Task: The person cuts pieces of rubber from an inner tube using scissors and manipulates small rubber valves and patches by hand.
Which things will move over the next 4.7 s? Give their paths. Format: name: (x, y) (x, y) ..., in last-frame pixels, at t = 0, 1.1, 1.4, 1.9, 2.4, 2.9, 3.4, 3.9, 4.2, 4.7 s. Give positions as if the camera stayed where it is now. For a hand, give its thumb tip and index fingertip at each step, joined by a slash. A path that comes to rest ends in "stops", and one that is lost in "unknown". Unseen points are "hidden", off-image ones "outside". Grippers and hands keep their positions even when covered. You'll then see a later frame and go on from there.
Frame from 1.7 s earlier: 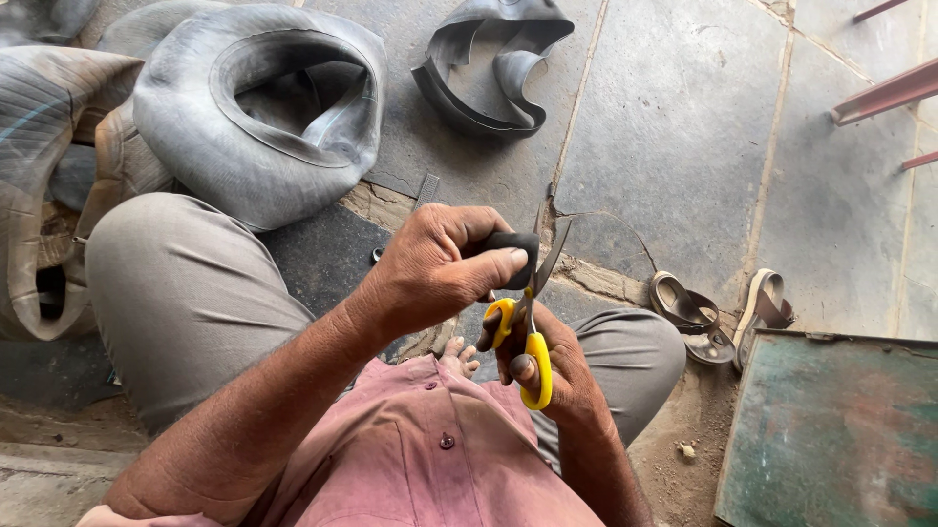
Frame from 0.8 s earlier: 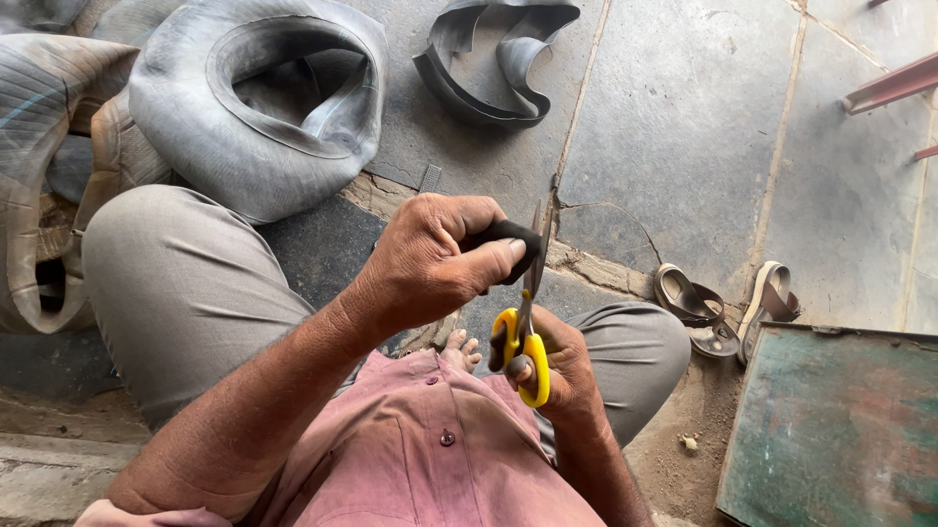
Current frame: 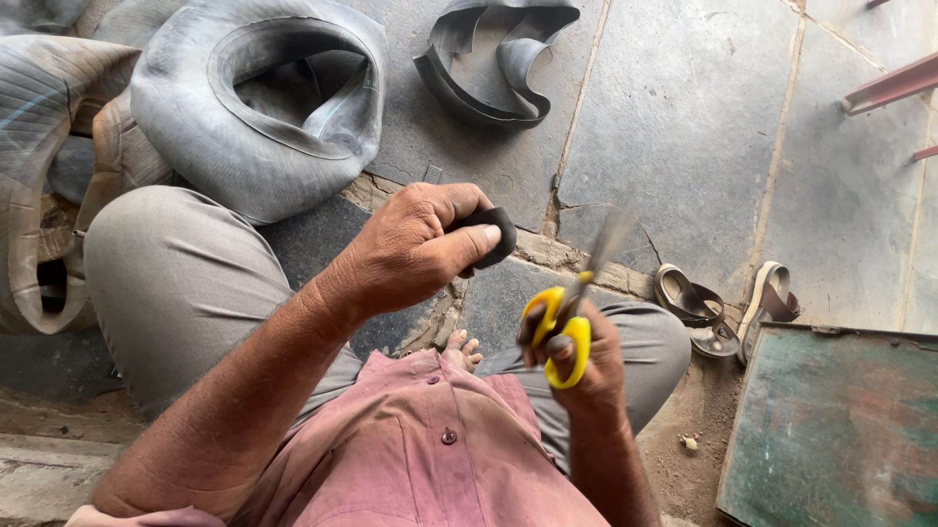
yellow-handled scissors: (575, 300) (457, 227) (460, 211) (441, 219) (467, 277) stops
small black rubber patch: (494, 237) (452, 214) (441, 209) (420, 194) (451, 210) (495, 242) (515, 259) (523, 276) (527, 277) (522, 283)
left hand: (491, 238)/(495, 243) (436, 192)/(447, 195) (431, 192)/(431, 196) (411, 184)/(411, 186) (446, 199)/(450, 200) (467, 231)/(470, 232) (502, 275)/(500, 268) (492, 261)/(491, 263) (502, 286)/(504, 272) (512, 319)/(523, 281)
right hand: (557, 350)/(537, 313) (479, 262)/(436, 250) (472, 231)/(449, 245) (460, 255)/(444, 256) (471, 244)/(479, 223) (503, 262)/(502, 236) (522, 284)/(521, 258) (540, 280)/(530, 267) (543, 280)/(534, 266) (537, 285)/(529, 272)

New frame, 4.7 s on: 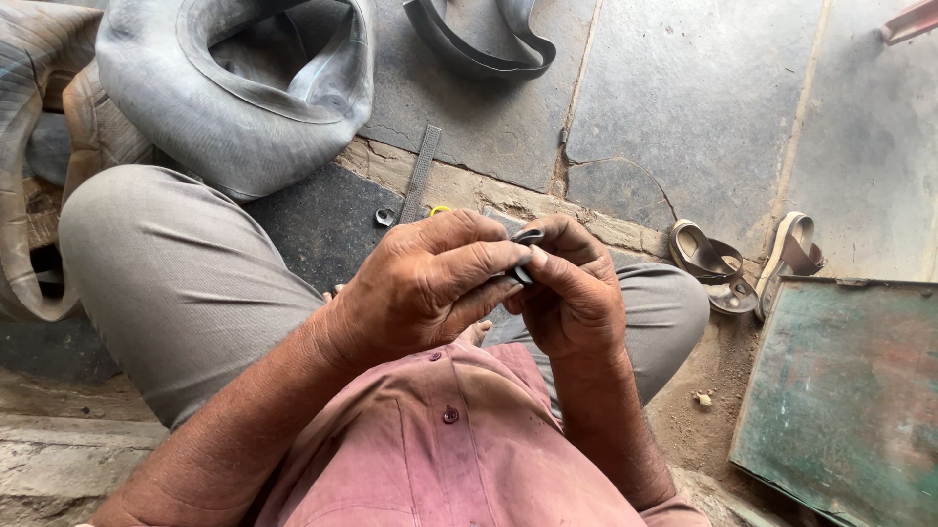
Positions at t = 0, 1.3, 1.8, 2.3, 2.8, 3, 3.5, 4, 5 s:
yellow-handled scissors: (443, 212) (443, 212) (443, 212) (436, 195) (453, 145) outside hidden (528, 240) (488, 245)
small black rubber patch: (525, 250) (489, 222) (426, 128) (424, 122) (430, 123) (433, 132) (481, 184) (475, 174) (441, 208)
left hand: (514, 289)/(525, 248) (485, 219)/(492, 217) (435, 127)/(434, 136) (434, 123)/(432, 130) (434, 124)/(437, 127) (437, 132)/(441, 128) (477, 182)/(487, 181) (474, 187)/(477, 168) (458, 208)/(443, 184)
right hand: (541, 252)/(533, 239) (506, 222)/(495, 215) (458, 224)/(467, 204) (459, 250)/(494, 239) (464, 211)/(476, 208) (467, 183)/(465, 168) (477, 257)/(463, 234) (525, 307)/(475, 272) (465, 336)/(489, 254)

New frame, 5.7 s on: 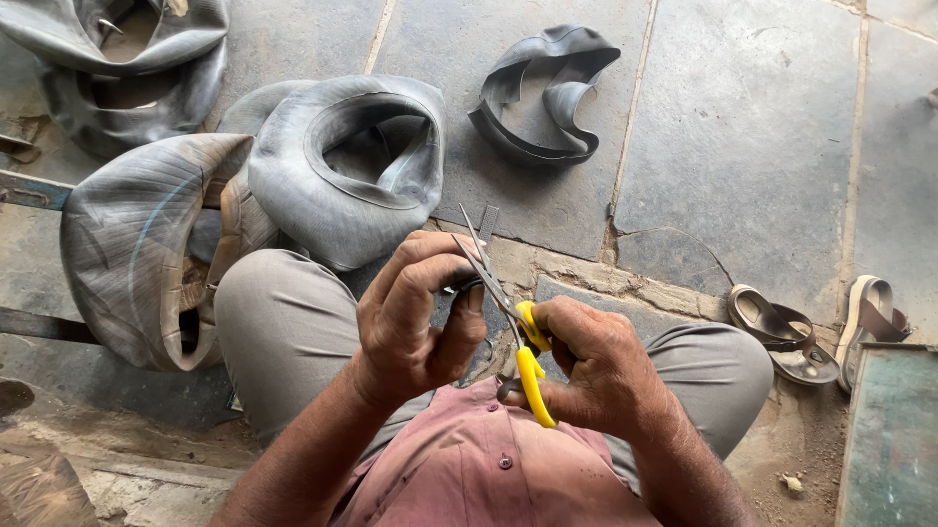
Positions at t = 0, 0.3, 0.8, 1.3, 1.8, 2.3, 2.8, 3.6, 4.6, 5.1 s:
yellow-handled scissors: (510, 313) (509, 315) (528, 320) (561, 219) (752, 233) hidden hidden hidden hidden hidden
small black rubber patch: (467, 281) (464, 280) (482, 256) (329, 189) hidden hidden hidden (470, 269) (467, 281) (475, 282)
left hand: (481, 281)/(467, 268) (476, 279)/(467, 267) (476, 265)/(478, 249) (308, 208)/(307, 159) outside (298, 149)/(295, 146) (233, 143)/(242, 143) (455, 274)/(477, 254) (455, 277)/(472, 268) (467, 304)/(466, 286)
right hand: (513, 375)/(528, 328) (510, 387)/(529, 331) (509, 370)/(519, 319) (550, 217)/(549, 230) (742, 230)/(757, 239) (694, 297)/(716, 299) (687, 280)/(698, 278) (495, 286)/(506, 263) (501, 305)/(502, 282) (485, 308)/(487, 293)

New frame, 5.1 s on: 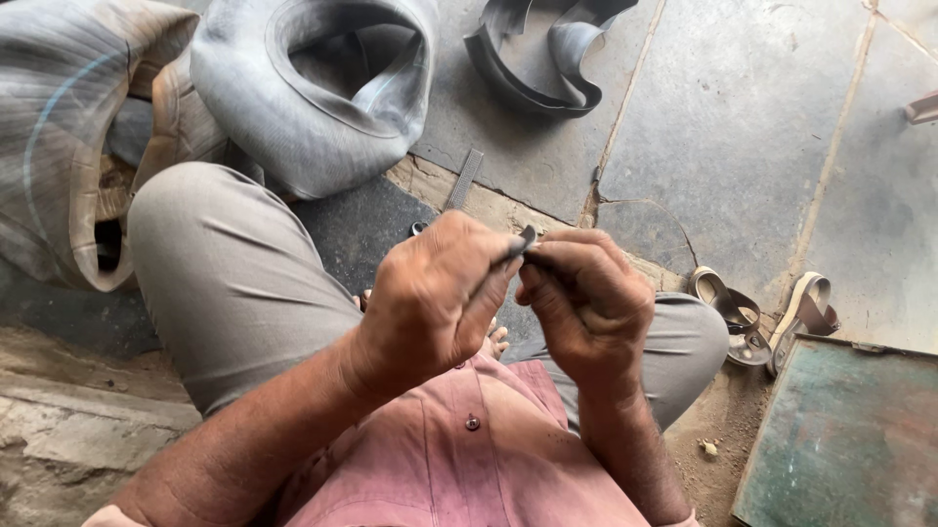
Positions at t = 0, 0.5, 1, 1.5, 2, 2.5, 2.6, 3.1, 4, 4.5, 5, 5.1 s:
small black rubber patch: (523, 240) (522, 231) (528, 246) (535, 237) (545, 266) (554, 282) (552, 282) (523, 267) (501, 242) (512, 274) (485, 212) (482, 204)
tube valve stem: (536, 239) (522, 263) (525, 271) (536, 266) (540, 287) (544, 286) (544, 287) (525, 267) (506, 250) (497, 229) (489, 211) (488, 207)
left hand: (515, 263)/(517, 242) (515, 241)/(516, 225) (514, 267)/(521, 237) (524, 269)/(525, 239) (527, 276)/(532, 254) (535, 305)/(544, 274) (535, 304)/(544, 277) (505, 250)/(523, 256) (505, 257)/(479, 241) (511, 295)/(465, 309) (482, 200)/(446, 225) (483, 183)/(449, 213)
right hand: (525, 269)/(531, 254) (534, 277)/(538, 212) (542, 293)/(535, 247) (552, 283)/(549, 241) (546, 303)/(549, 258) (553, 307)/(559, 271) (548, 301)/(555, 272) (562, 283)/(534, 251) (505, 261)/(521, 278) (528, 285)/(523, 286) (478, 235)/(491, 228) (480, 223)/(494, 218)

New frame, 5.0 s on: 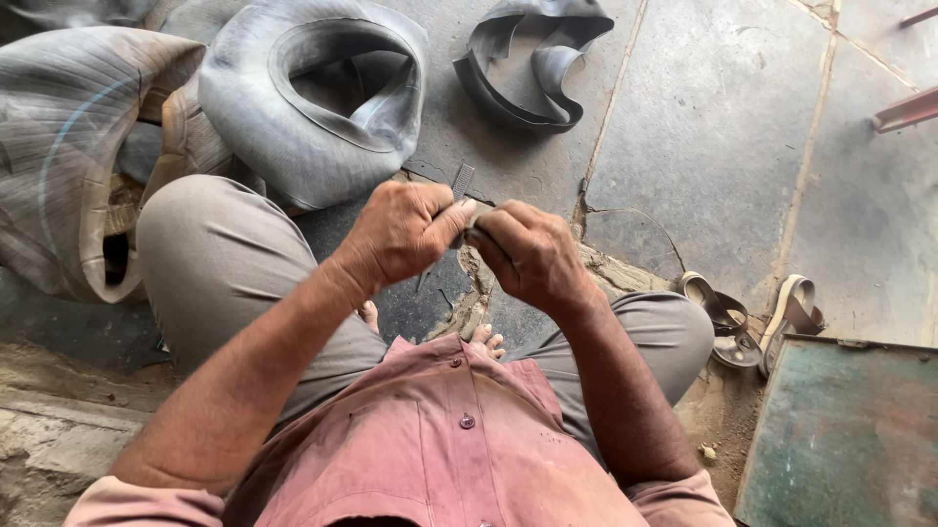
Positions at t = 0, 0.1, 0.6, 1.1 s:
small black rubber patch: (472, 214) (469, 206) (462, 172) (450, 161)
left hand: (469, 202)/(435, 228) (469, 186)/(438, 217) (467, 170)/(438, 187) (465, 171)/(443, 195)
right hand: (466, 236)/(479, 228) (467, 224)/(481, 218) (479, 160)/(482, 186) (469, 127)/(466, 153)

